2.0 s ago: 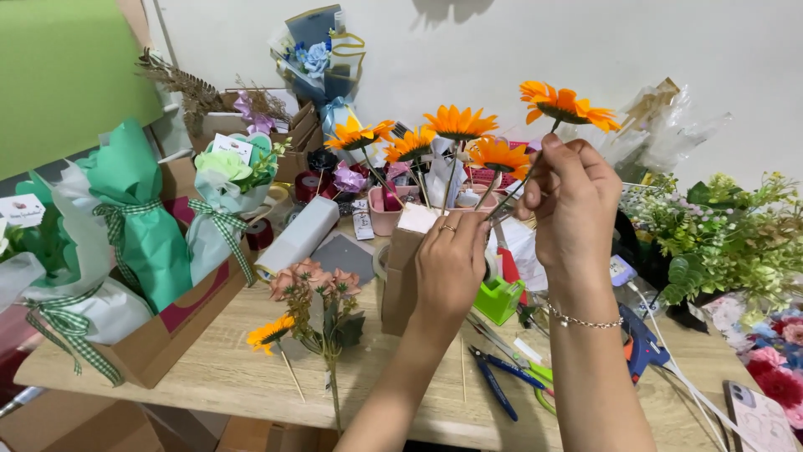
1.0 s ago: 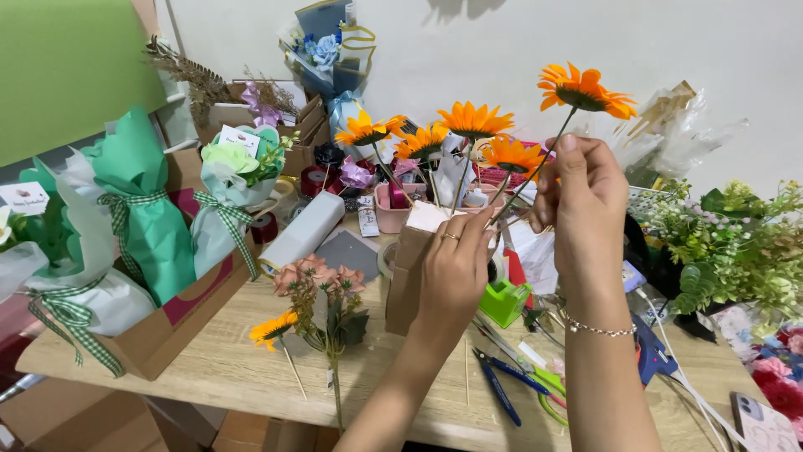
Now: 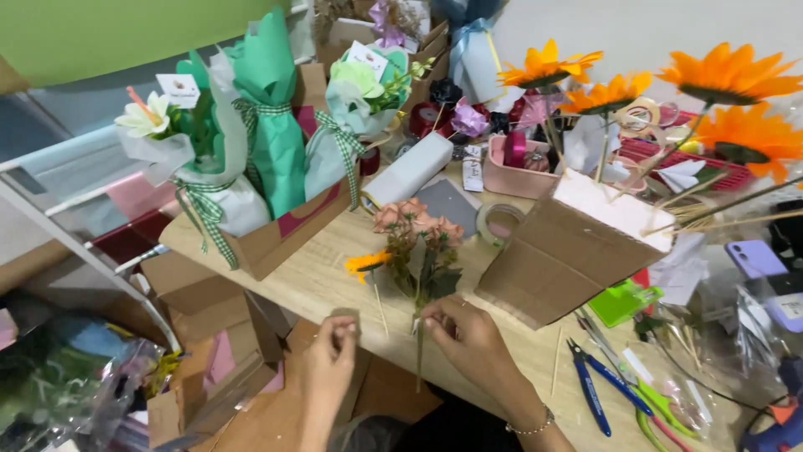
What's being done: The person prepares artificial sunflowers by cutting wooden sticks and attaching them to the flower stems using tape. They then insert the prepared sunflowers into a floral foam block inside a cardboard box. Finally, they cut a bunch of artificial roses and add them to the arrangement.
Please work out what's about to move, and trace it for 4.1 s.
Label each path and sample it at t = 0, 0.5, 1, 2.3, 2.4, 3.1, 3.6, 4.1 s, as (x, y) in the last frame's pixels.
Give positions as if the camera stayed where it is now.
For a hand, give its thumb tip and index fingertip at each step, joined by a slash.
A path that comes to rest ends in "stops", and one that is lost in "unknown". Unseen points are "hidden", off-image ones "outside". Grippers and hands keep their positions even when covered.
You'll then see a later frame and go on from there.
orange sunflower on wooden stick: (369, 265) (369, 265) (383, 258) (493, 322) (490, 323) (551, 350) (605, 354) (617, 361)
thin wooden stick: (556, 362) (556, 362) (552, 351) (506, 387) (504, 386) (530, 416) (552, 416) (563, 406)
left hand: (351, 330)/(355, 324) (379, 324)/(378, 335) (403, 344)/(405, 346) (514, 401)/(513, 406) (515, 401)/(515, 405) (530, 426)/(527, 432) (545, 427)/(544, 434) (543, 421)/(543, 433)
right hand: (430, 321)/(422, 320) (519, 389)/(506, 385) (560, 372)/(557, 377) (516, 437)/(510, 422) (516, 437)/(511, 422) (531, 427)/(531, 421) (550, 416)/(564, 432) (549, 419)/(555, 432)

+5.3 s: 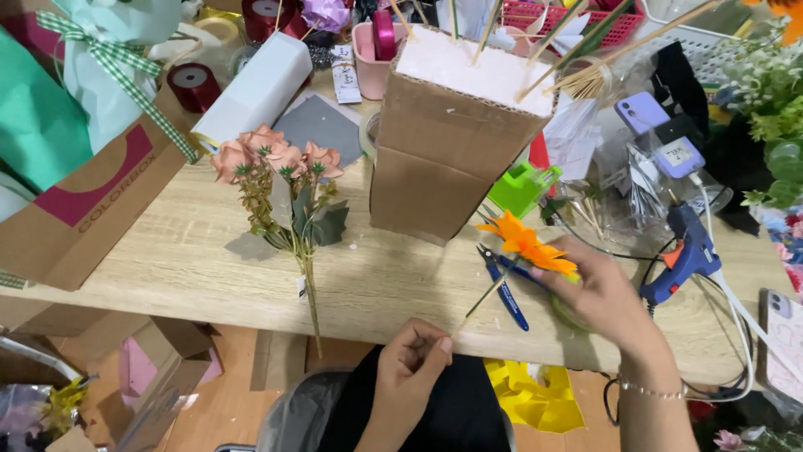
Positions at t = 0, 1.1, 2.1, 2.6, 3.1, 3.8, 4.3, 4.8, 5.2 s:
orange sunflower on wooden stick: (524, 247) (504, 250) (517, 252) (522, 249) (574, 252) (575, 253) (588, 261) (618, 279) (615, 274)
thin wooden stick: (470, 315) (455, 318) (466, 319) (475, 313) (516, 322) (519, 322) (527, 322) (545, 350) (550, 341)
left hand: (447, 338)/(447, 348) (434, 336)/(436, 348) (446, 338)/(447, 350) (453, 337)/(454, 347) (498, 342)/(497, 345) (499, 345)/(498, 355) (501, 347)/(496, 355) (521, 371)/(525, 370) (521, 370)/(520, 375)
right hand: (533, 272)/(534, 269) (620, 196)/(612, 167) (556, 187)/(558, 189) (584, 266)/(582, 259) (513, 344)/(514, 344) (510, 338)/(512, 343) (509, 336)/(519, 335) (529, 372)/(518, 356) (532, 356)/(525, 357)

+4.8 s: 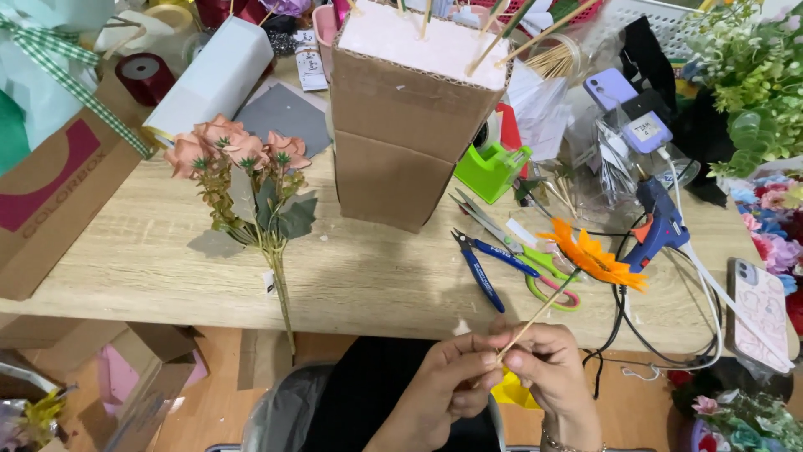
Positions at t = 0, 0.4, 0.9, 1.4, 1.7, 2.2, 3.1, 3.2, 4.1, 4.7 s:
orange sunflower on wooden stick: (590, 259) (586, 254) (575, 234) (573, 232) (582, 229) (570, 219) (580, 231) (576, 227) (576, 221) (562, 223)
thin wooden stick: (521, 334) (525, 325) (516, 316) (508, 319) (516, 316) (508, 314) (492, 324) (498, 315) (498, 320) (492, 316)
left hand: (497, 356)/(501, 355) (497, 356)/(497, 360) (495, 353)/(485, 364) (479, 341)/(488, 367) (494, 354)/(482, 358) (478, 338)/(485, 370) (484, 348)/(475, 351) (482, 344)/(474, 355) (486, 351)/(476, 348) (465, 338)/(473, 364)
right hand: (506, 357)/(496, 341) (507, 341)/(501, 342) (500, 328)/(504, 337) (494, 339)/(489, 332) (498, 333)/(513, 342) (495, 342)/(498, 329) (487, 338)/(476, 318) (485, 337)/(476, 318) (489, 340)/(483, 324) (506, 324)/(495, 316)

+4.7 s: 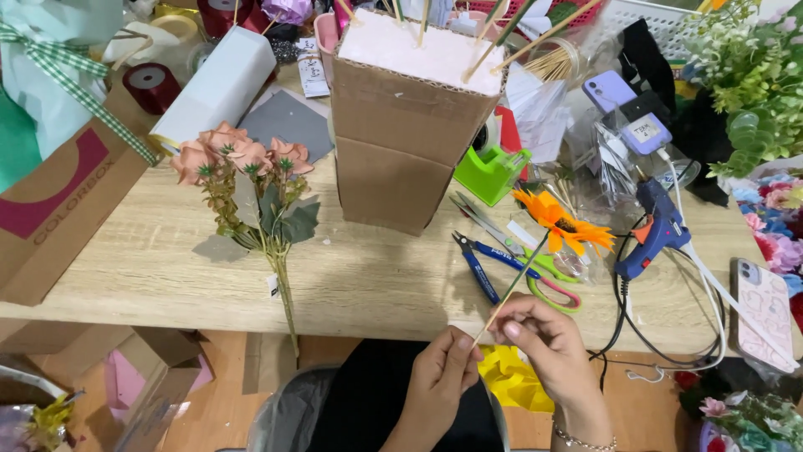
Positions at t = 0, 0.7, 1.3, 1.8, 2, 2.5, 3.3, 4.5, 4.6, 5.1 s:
orange sunflower on wooden stick: (561, 223) (587, 236) (570, 247) (550, 292) (515, 304) (505, 327) (232, 74) outside outside outside
thin wooden stick: (493, 316) (507, 321) (493, 333) (491, 332) (470, 338) (444, 304) (365, 202) outside outside outside
cardboard box with foam block: (405, 126) (405, 126) (405, 126) (405, 126) (405, 126) (405, 126) (405, 126) (427, 144) stops
left hand: (466, 339)/(474, 364) (474, 347)/(477, 355) (467, 347)/(474, 365) (461, 356)/(472, 346) (456, 351)/(461, 347) (441, 347)/(445, 349) (379, 226)/(384, 225) outside outside outside
right hand: (506, 324)/(496, 317) (482, 343)/(488, 332) (518, 318)/(511, 302) (531, 304)/(547, 276) (512, 325)/(524, 338) (501, 348)/(502, 324) (513, 191)/(531, 144) (426, 162)/(453, 126) stops

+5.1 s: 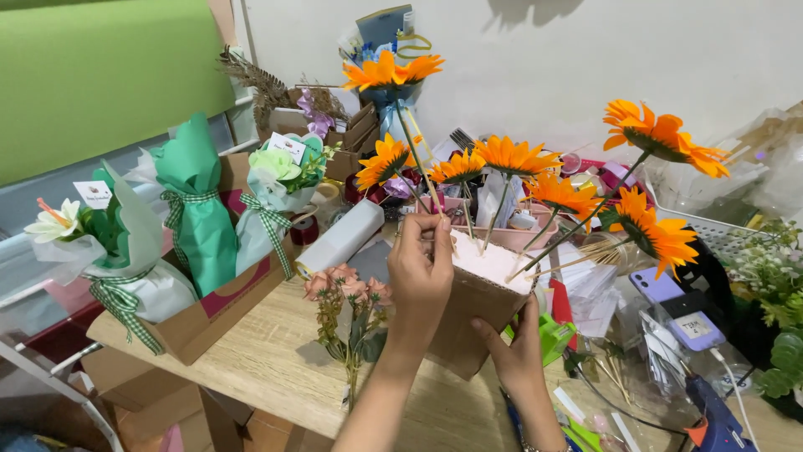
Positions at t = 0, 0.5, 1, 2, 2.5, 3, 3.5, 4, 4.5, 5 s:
orange sunflower with long green stem: (656, 141) (656, 141) (656, 141) (656, 141) (664, 134) (650, 129) (614, 141) (639, 133) (636, 126) (638, 126)
orange sunflower on wooden stick: (390, 75) (391, 84) (437, 107) (428, 126) (431, 141) (431, 145) (430, 141) (431, 142) (449, 148) (446, 149)
thin wooden stick: (432, 192) (435, 201) (452, 216) (454, 234) (464, 243) (462, 246) (461, 241) (461, 243) (469, 246) (470, 247)
left hand: (446, 228)/(448, 232) (446, 231)/(447, 239) (455, 245)/(454, 252) (465, 295)/(414, 241) (483, 306)/(438, 257) (481, 306)/(434, 258) (483, 300)/(435, 255) (482, 302)/(438, 256) stops
right hand: (475, 318)/(499, 293) (477, 319)/(501, 295) (476, 318)/(501, 293) (563, 302)/(562, 284) (546, 258)/(544, 263) (544, 255)/(539, 266) (531, 260)/(526, 271) (549, 251)/(541, 259) (549, 251)/(542, 259) (566, 236)/(589, 211)

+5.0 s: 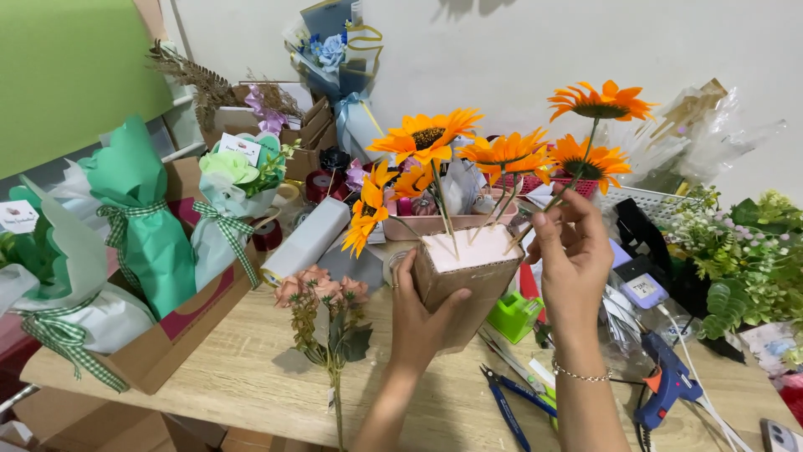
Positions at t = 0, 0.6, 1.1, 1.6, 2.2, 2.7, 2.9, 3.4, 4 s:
orange sunflower with long green stem: (600, 105) (601, 103) (601, 103) (601, 103) (587, 88) (577, 87) (572, 89) (568, 89) (575, 89)
orange sunflower on wooden stick: (425, 137) (427, 135) (427, 135) (427, 135) (510, 178) (531, 185) (522, 184) (520, 183) (510, 177)
cardboard box with foam block: (464, 286) (458, 287) (458, 291) (464, 285) (482, 277) (497, 279) (491, 275) (486, 277) (475, 283)
blue hot glue gun: (668, 380) (664, 364) (675, 375) (692, 385) (584, 343) (580, 340) (579, 333) (584, 330) (586, 324)
left hand: (472, 290)/(416, 251) (457, 315)/(387, 260) (390, 348)/(373, 316) (454, 322)/(405, 264) (462, 333)/(438, 300) (457, 334)/(436, 301) (462, 328)/(430, 282) (429, 272)/(429, 258) (449, 282)/(444, 277)
right hand: (542, 215)/(561, 188) (657, 358)/(656, 344) (655, 391)/(658, 414) (681, 397)/(672, 378) (554, 344)/(561, 348) (545, 341)/(572, 359) (545, 340)/(569, 353) (550, 337)/(562, 338) (554, 334)/(561, 343)

